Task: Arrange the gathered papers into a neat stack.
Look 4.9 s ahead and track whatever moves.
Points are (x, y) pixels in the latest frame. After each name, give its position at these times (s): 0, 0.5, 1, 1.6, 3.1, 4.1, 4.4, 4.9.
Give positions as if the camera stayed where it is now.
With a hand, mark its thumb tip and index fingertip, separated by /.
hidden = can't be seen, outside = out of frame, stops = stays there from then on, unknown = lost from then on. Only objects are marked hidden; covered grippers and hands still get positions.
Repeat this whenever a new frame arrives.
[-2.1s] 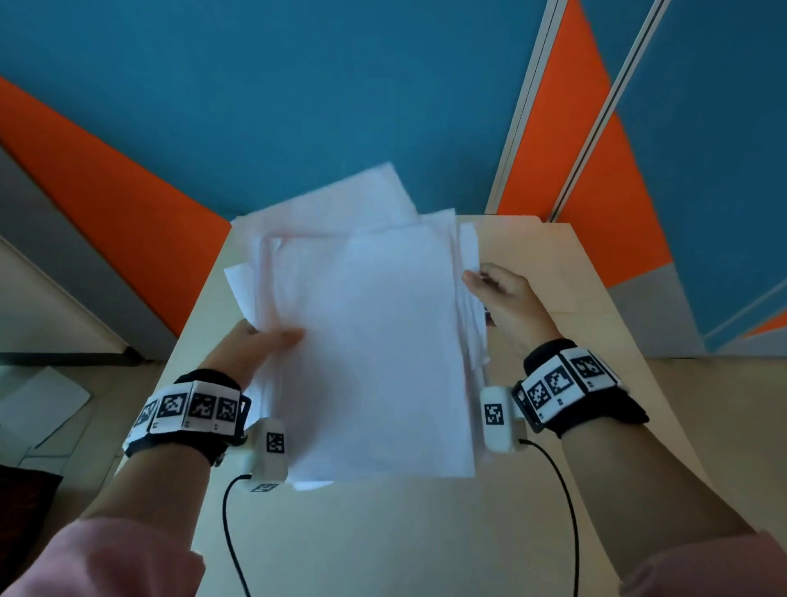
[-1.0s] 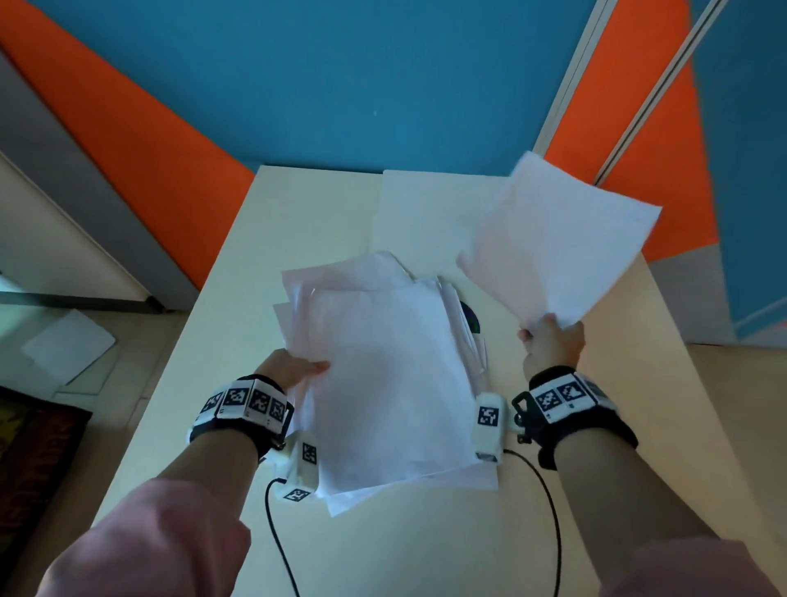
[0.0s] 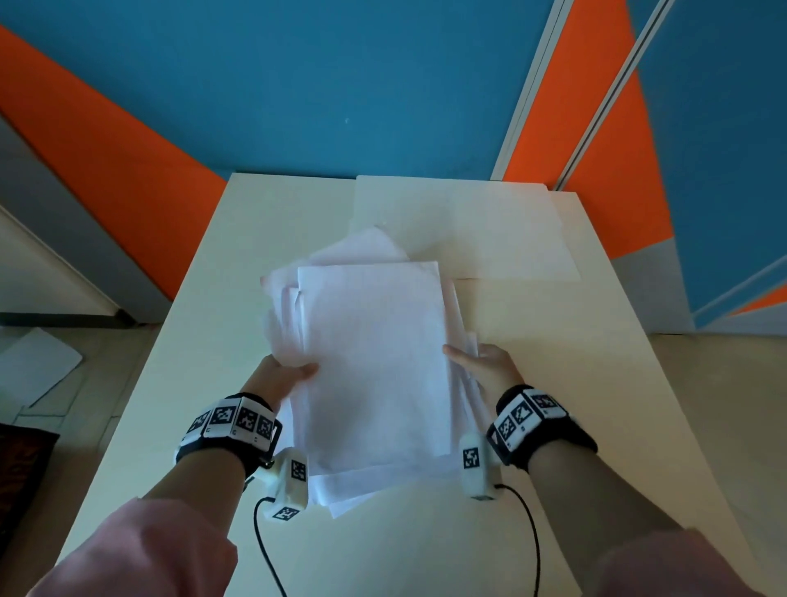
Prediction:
stack of white papers: (373, 372) (394, 291) (397, 267) (400, 278) (405, 326) (395, 317) (396, 297) (384, 297)
left hand: (314, 374)/(306, 364) (319, 302)/(321, 297) (345, 299)/(331, 287) (348, 297)/(343, 265) (333, 278)/(246, 172) (321, 328)/(303, 275) (315, 294)/(312, 274) (314, 275)/(290, 274)
right hand: (436, 342)/(469, 353) (467, 298)/(489, 285) (464, 298)/(473, 263) (517, 289)/(504, 281) (463, 349)/(476, 314) (456, 342)/(469, 306) (462, 311)/(473, 290) (452, 322)/(458, 300)

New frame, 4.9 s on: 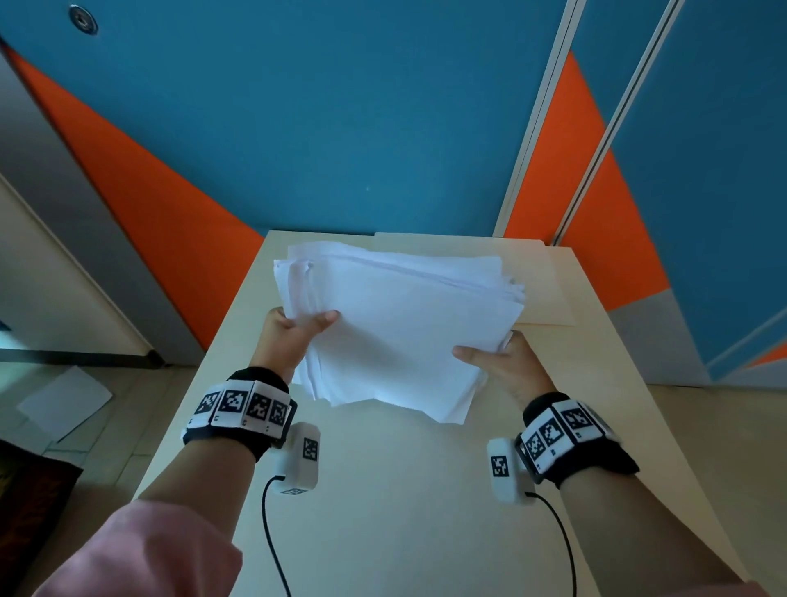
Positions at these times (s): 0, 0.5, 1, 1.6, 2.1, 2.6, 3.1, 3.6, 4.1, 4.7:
stack of white papers: (396, 330) (376, 322) (372, 441) (370, 439) (372, 446) (377, 456) (393, 452) (411, 273) (405, 326) (409, 340)
white paper sheet: hidden hidden hidden (471, 417) (487, 409) (474, 422) hidden hidden hidden hidden
left hand: (340, 310)/(319, 311) (311, 335)/(312, 340) (313, 421)/(298, 434) (299, 417)/(289, 420) (297, 417)/(292, 415) (312, 410)/(313, 402) (331, 396)/(331, 386) (340, 285)/(341, 276) (341, 309)/(335, 302) (313, 245)/(308, 286)
right hand: (452, 352)/(457, 333) (474, 366)/(481, 347) (476, 464)/(464, 390) (518, 442)/(496, 427) (545, 387)/(537, 371) (490, 391)/(481, 382) (433, 423)/(434, 408) (459, 302)/(468, 279) (461, 326)/(461, 310) (493, 258)/(511, 290)

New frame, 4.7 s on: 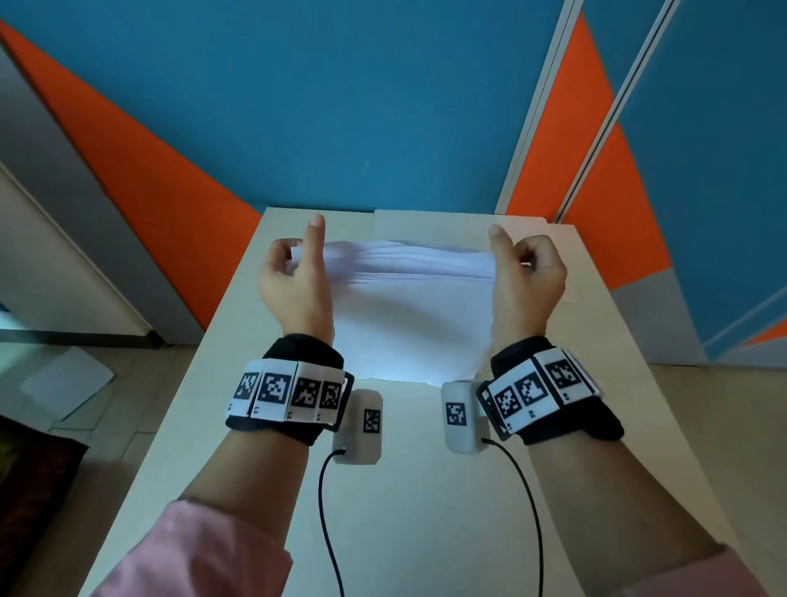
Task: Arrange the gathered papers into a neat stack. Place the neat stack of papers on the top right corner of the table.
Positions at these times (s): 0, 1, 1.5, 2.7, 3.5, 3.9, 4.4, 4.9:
stack of white papers: (411, 313) (410, 294) (412, 315) (418, 341) (404, 334) (398, 315) (420, 305) (426, 307)
left hand: (312, 216)/(308, 257) (352, 296)/(346, 269) (370, 314)/(360, 279) (332, 334)/(316, 283) (351, 347)/(340, 325) (328, 325)/(329, 322) (344, 344)/(293, 310) (370, 312)/(374, 295)
right hand: (497, 229)/(515, 262) (463, 309)/(473, 288) (447, 328)/(462, 305) (477, 319)/(486, 297) (463, 353)/(474, 337) (480, 341)/(489, 363) (467, 299)/(473, 294) (475, 300)/(484, 291)

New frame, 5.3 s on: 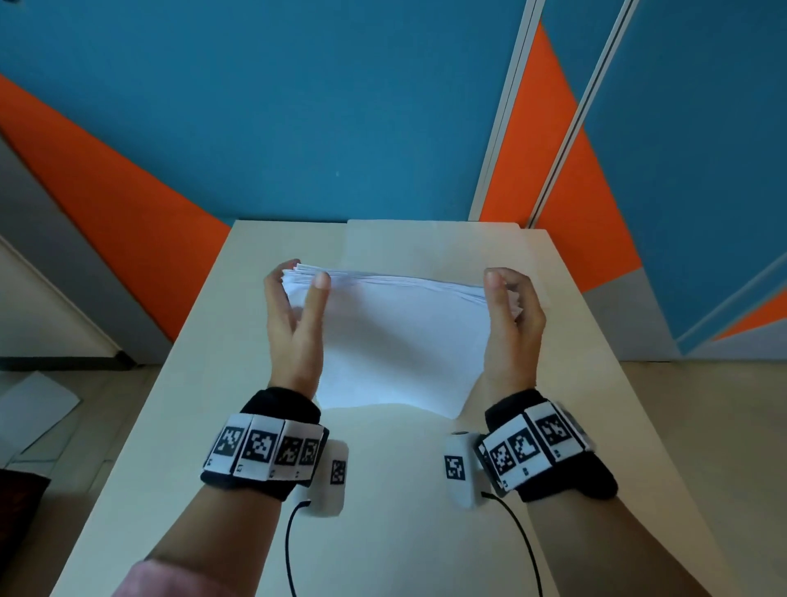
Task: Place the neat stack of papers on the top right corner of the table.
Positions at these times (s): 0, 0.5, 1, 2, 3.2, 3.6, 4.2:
stack of white papers: (401, 341) (401, 344) (398, 335) (489, 324) (504, 322) (513, 365) (486, 392)
cream file folder: (437, 252) (437, 252) (437, 252) (437, 252) (435, 246) (424, 309) (422, 417)
left hand: (319, 277)/(311, 264) (320, 254)/(312, 269) (353, 352)/(352, 339) (385, 307)/(373, 319) (355, 296)/(339, 297) (305, 357)/(289, 348) (258, 472)/(237, 454)
right hand: (487, 275)/(485, 280) (493, 268)/(495, 273) (432, 367)/(440, 349) (526, 338)/(523, 345) (543, 338)/(533, 347) (563, 386)/(544, 388) (524, 405)/(524, 412)

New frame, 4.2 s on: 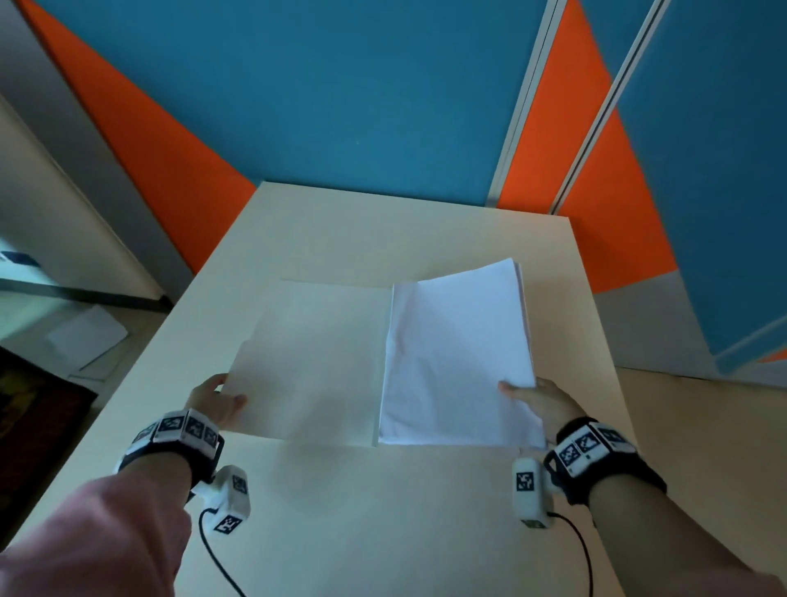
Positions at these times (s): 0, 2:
cream file folder: (369, 364) (392, 338)
left hand: (240, 401)/(227, 384) (372, 364)/(378, 347)
right hand: (486, 377)/(493, 387) (517, 397)/(515, 397)

